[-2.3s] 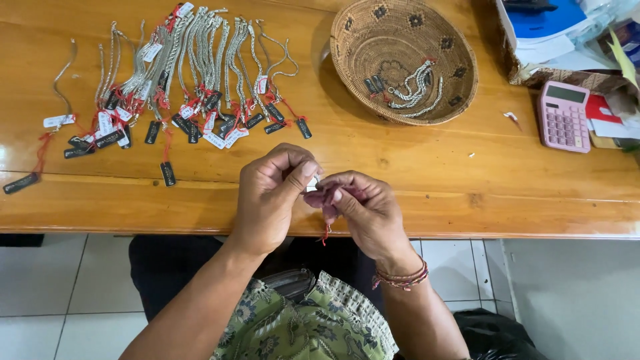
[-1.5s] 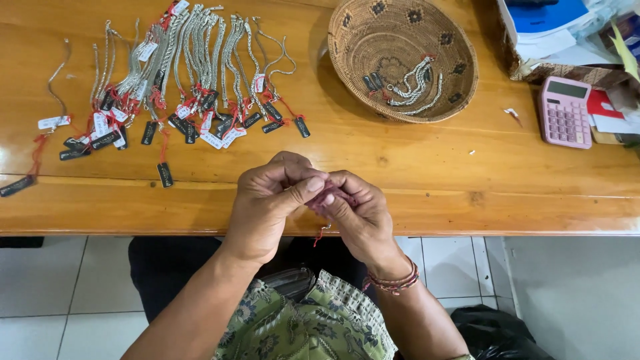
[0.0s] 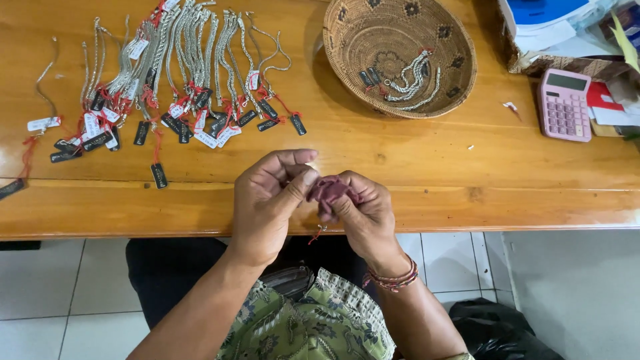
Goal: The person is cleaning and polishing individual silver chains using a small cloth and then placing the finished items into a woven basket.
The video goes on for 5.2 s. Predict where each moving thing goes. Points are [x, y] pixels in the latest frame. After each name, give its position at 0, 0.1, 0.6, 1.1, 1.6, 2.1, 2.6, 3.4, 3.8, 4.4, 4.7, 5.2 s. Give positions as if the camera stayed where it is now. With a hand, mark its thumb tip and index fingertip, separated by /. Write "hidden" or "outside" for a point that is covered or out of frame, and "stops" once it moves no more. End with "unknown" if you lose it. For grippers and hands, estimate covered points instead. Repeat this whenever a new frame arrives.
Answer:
maroon polishing cloth: [330, 191] [331, 194] [326, 193] [316, 201] [317, 205] [309, 209] [313, 216] [310, 209] [307, 208] [314, 198] [315, 200] [324, 193]
thin silver chain with tags: [319, 190] [321, 188] [319, 187] [311, 187] [309, 186] [301, 185] [297, 182] [297, 179] [299, 183] [304, 179] [301, 181] [312, 178]
left hand: [314, 172]/[311, 156] [316, 173]/[317, 165] [320, 173]/[320, 180] [307, 153]/[313, 162] [301, 150]/[310, 156] [292, 138]/[303, 150] [279, 125]/[291, 135] [275, 122]/[294, 137] [288, 134]/[305, 146] [296, 141]/[313, 151] [298, 142]/[313, 154] [306, 154]/[320, 163]
right hand: [327, 190]/[324, 202] [324, 190]/[320, 199] [325, 195]/[320, 205] [316, 198]/[310, 193] [314, 201]/[308, 205] [308, 204]/[301, 199] [312, 214]/[305, 216] [307, 208]/[303, 218] [308, 204]/[297, 204] [310, 194]/[308, 208] [314, 196]/[304, 198] [321, 196]/[318, 207]

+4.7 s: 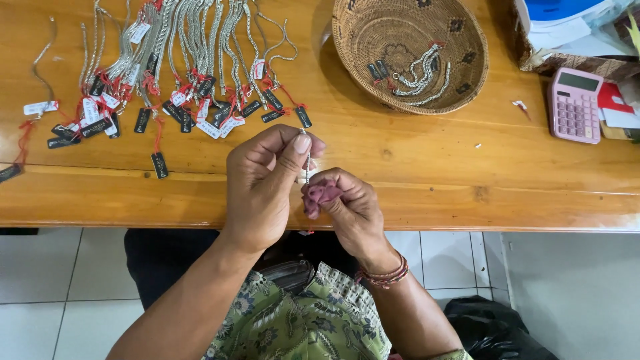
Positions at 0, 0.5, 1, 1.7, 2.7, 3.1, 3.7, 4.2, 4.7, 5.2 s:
maroon polishing cloth: [320, 195] [330, 188] [340, 188] [339, 189] [344, 190] [350, 194] [349, 194] [342, 191] [345, 190] [335, 193]
thin silver chain with tags: [307, 176] [318, 173] [328, 181] [325, 208] [332, 211] [331, 215] [332, 217] [333, 219] [335, 216] [328, 180]
left hand: [306, 135]/[321, 148] [314, 148]/[328, 158] [333, 165]/[340, 167] [332, 168]/[338, 166] [338, 168]/[339, 170] [342, 170]/[343, 177] [337, 170]/[344, 173] [332, 168]/[341, 169] [335, 179]/[334, 172] [328, 170]/[334, 167]
right hand: [319, 191]/[309, 192] [327, 191]/[323, 202] [334, 189]/[334, 202] [329, 185]/[327, 197] [338, 185]/[334, 196] [339, 189]/[341, 208] [343, 188]/[339, 206] [341, 183]/[333, 199] [334, 183]/[331, 194] [336, 184]/[327, 196]

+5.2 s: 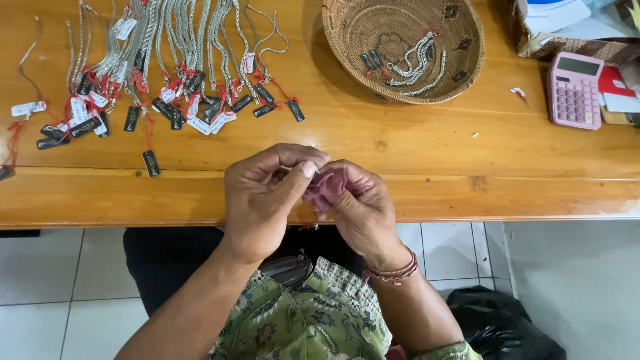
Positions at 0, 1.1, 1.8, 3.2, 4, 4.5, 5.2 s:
maroon polishing cloth: [326, 187] [323, 205] [314, 216] [325, 187] [323, 191] [333, 179] [323, 194]
thin silver chain with tags: [318, 174] [292, 163] [273, 177] [315, 192] [317, 195] [324, 193] [315, 197]
left hand: [317, 164]/[323, 160] [254, 109]/[265, 120] [221, 110]/[234, 121] [314, 187]/[320, 185] [315, 194]/[324, 190] [316, 200]/[322, 199] [318, 200]/[328, 201]
right hand: [326, 178]/[318, 190] [324, 198]/[314, 207] [322, 212]/[313, 216] [325, 186]/[326, 180] [326, 190]/[327, 186] [337, 175]/[339, 172] [327, 191]/[326, 191]

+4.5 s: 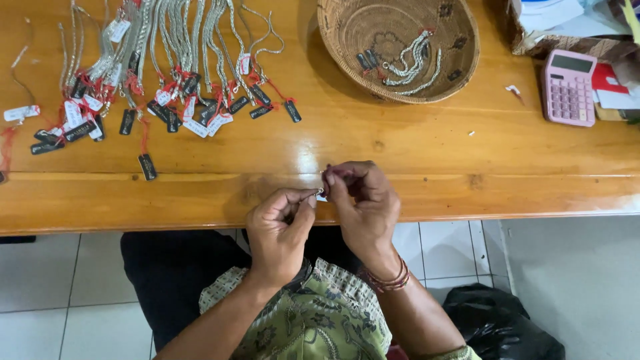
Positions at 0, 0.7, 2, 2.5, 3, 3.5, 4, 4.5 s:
maroon polishing cloth: [329, 179] [319, 195] [319, 186] [307, 196] [311, 193] [361, 162] [354, 169] [355, 168]
thin silver chain with tags: [320, 193] [310, 198] [314, 193] [309, 166] [304, 138] [299, 110] [304, 85] [294, 64]
left hand: [312, 201]/[319, 199] [314, 201]/[324, 201] [312, 198]/[321, 203] [307, 195]/[316, 199] [306, 191]/[317, 195] [287, 153]/[314, 115] [295, 47]/[309, 16] [295, 40]/[292, 20]
right hand: [332, 175]/[335, 173] [323, 191]/[321, 192] [321, 177]/[320, 174] [309, 190]/[302, 187] [318, 186]/[315, 182] [368, 154]/[368, 155] [360, 162]/[358, 162] [361, 157]/[356, 157]

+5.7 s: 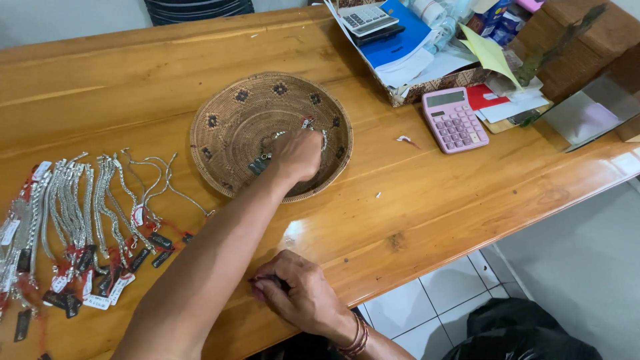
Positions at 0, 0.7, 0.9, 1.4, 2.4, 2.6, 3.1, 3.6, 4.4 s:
maroon polishing cloth: [259, 290] [297, 254] [277, 269] [252, 271] [202, 276] [200, 281] [186, 262] [177, 231] [182, 231]
thick silver chain with tags: [324, 142] [239, 208] [266, 259] [218, 287] [202, 310] [204, 309] [193, 302] [183, 271] [189, 273]
left hand: [300, 147]/[310, 162] [243, 203]/[265, 188] [261, 267]/[278, 244] [232, 277]/[240, 258] [209, 282]/[222, 272] [208, 283]/[216, 272] [203, 259]/[211, 256] [198, 231]/[204, 230] [196, 234]/[202, 230]
right hand: [259, 278]/[257, 281] [299, 247]/[289, 242] [275, 242]/[257, 254] [223, 277]/[226, 293] [203, 271]/[193, 269] [200, 278]/[188, 275] [189, 255]/[179, 253] [189, 227]/[173, 221] [190, 228]/[177, 224]

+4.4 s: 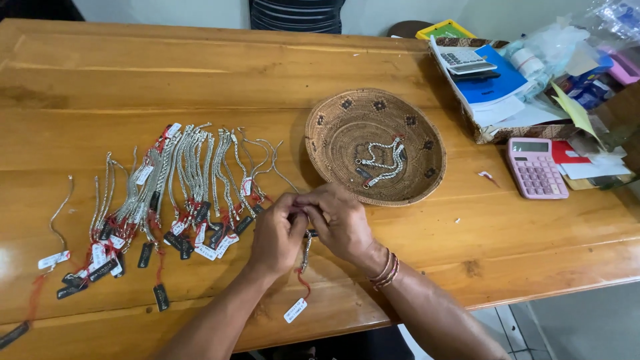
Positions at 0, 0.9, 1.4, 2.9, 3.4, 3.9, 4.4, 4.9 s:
maroon polishing cloth: [299, 207] [305, 196] [312, 192] [301, 202] [307, 202] [308, 203] [304, 205] [302, 202]
left hand: [301, 213]/[306, 211] [305, 207]/[309, 204] [305, 210]/[311, 211] [298, 202]/[315, 217] [294, 200]/[312, 217] [304, 214]/[316, 217] [301, 212]/[316, 202] [305, 211]/[322, 199]
right hand: [305, 206]/[298, 199] [315, 194]/[308, 187] [318, 192]/[314, 183] [308, 202]/[301, 197] [312, 202]/[307, 196] [312, 202]/[305, 197] [311, 199]/[304, 194] [312, 198]/[303, 192]

